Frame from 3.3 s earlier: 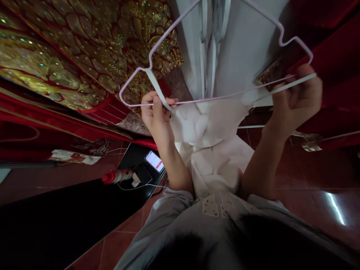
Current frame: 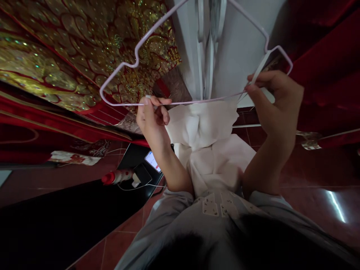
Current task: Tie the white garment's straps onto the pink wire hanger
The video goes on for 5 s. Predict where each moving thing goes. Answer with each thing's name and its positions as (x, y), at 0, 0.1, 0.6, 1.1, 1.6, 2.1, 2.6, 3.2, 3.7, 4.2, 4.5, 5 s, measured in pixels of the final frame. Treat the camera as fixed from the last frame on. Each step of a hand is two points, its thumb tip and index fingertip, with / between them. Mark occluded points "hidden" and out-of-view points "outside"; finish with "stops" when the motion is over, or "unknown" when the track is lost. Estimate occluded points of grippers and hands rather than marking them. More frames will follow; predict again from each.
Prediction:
pink wire hanger: (200, 59) (205, 59) (207, 58) (209, 57) (209, 59) (209, 57) (208, 58) (210, 58) (210, 58) (209, 59) (207, 58) (208, 56)
left hand: (144, 92)/(158, 108) (147, 92)/(159, 108) (148, 94)/(162, 109) (151, 93)/(162, 109) (153, 93)/(163, 109) (154, 94)/(163, 107) (129, 107)/(129, 104) (121, 87)/(116, 84) (149, 85)/(136, 68) (134, 67)/(129, 64) (143, 90)/(131, 87) (147, 97)/(137, 97)
right hand: (249, 91)/(246, 85) (248, 91)/(242, 88) (245, 81)/(280, 22) unknown

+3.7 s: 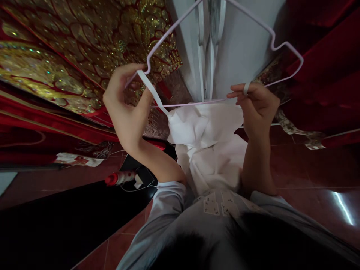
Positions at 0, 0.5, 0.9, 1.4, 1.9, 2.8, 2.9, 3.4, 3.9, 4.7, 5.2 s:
pink wire hanger: (210, 60) (209, 61) (208, 59) (208, 58) (211, 59) (207, 60) (207, 59) (203, 59) (210, 60) (209, 58) (207, 59)
left hand: (152, 87)/(139, 71) (137, 70)/(132, 67) (145, 92)/(133, 90) (149, 99)/(140, 99) (153, 99)/(144, 105) (176, 111)/(177, 116) (163, 112)/(167, 118) (111, 104)/(123, 92) (78, 106)/(99, 85) (165, 97)/(168, 103) (163, 100)/(165, 105)
right hand: (238, 97)/(231, 92) (236, 97)/(228, 94) (234, 98)/(226, 92) (281, 57)/(277, 48) unknown

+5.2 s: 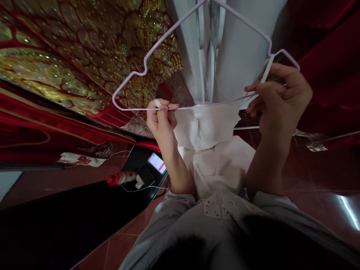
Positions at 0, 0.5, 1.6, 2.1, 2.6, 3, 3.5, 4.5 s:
pink wire hanger: (207, 62) (209, 61) (214, 62) (213, 62) (205, 63) (213, 63) (217, 64) (212, 64)
left hand: (165, 101)/(166, 107) (167, 101)/(167, 107) (168, 99)/(168, 106) (154, 110)/(157, 108) (123, 109)/(113, 104) (138, 82)/(139, 83) unknown

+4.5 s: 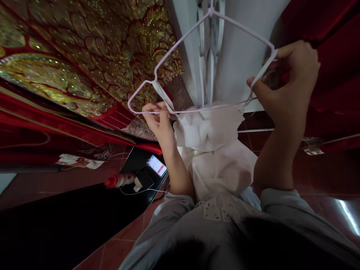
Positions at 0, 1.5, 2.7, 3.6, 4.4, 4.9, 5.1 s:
pink wire hanger: (213, 70) (216, 69) (214, 68) (207, 68) (206, 71) (210, 69) (204, 69)
left hand: (164, 103)/(155, 109) (173, 109)/(179, 121) (123, 114)/(120, 102) (165, 104)/(175, 111) (161, 102)/(172, 112) (163, 101)/(174, 112) (164, 101)/(174, 111)
right hand: (250, 86)/(263, 72) (210, 114)/(203, 107) (206, 125)/(200, 107) (227, 97)/(233, 71) (248, 76)/(265, 37) (285, 106)/(320, 78) unknown

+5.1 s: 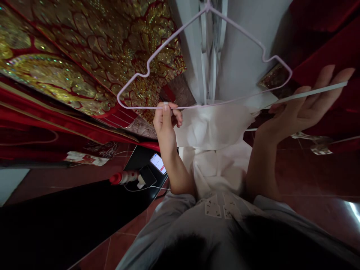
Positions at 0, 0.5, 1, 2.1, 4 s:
pink wire hanger: (206, 66) (210, 66) (211, 66) (216, 66) (214, 65)
left hand: (165, 99)/(176, 110) (168, 102)/(173, 106) (155, 100)/(162, 100) unknown

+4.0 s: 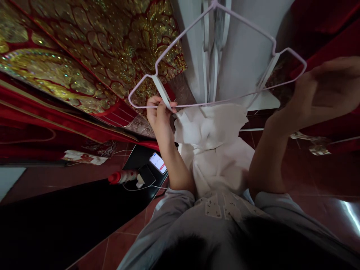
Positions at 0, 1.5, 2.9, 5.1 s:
pink wire hanger: (216, 65) (214, 65) (209, 66) (224, 64)
left hand: (164, 98)/(160, 103) (115, 99)/(131, 88) (164, 95)/(171, 105) (138, 113)/(141, 100)
right hand: (289, 73)/(301, 70) (212, 117)/(209, 104) (265, 89)/(264, 79) (242, 98)/(265, 70)

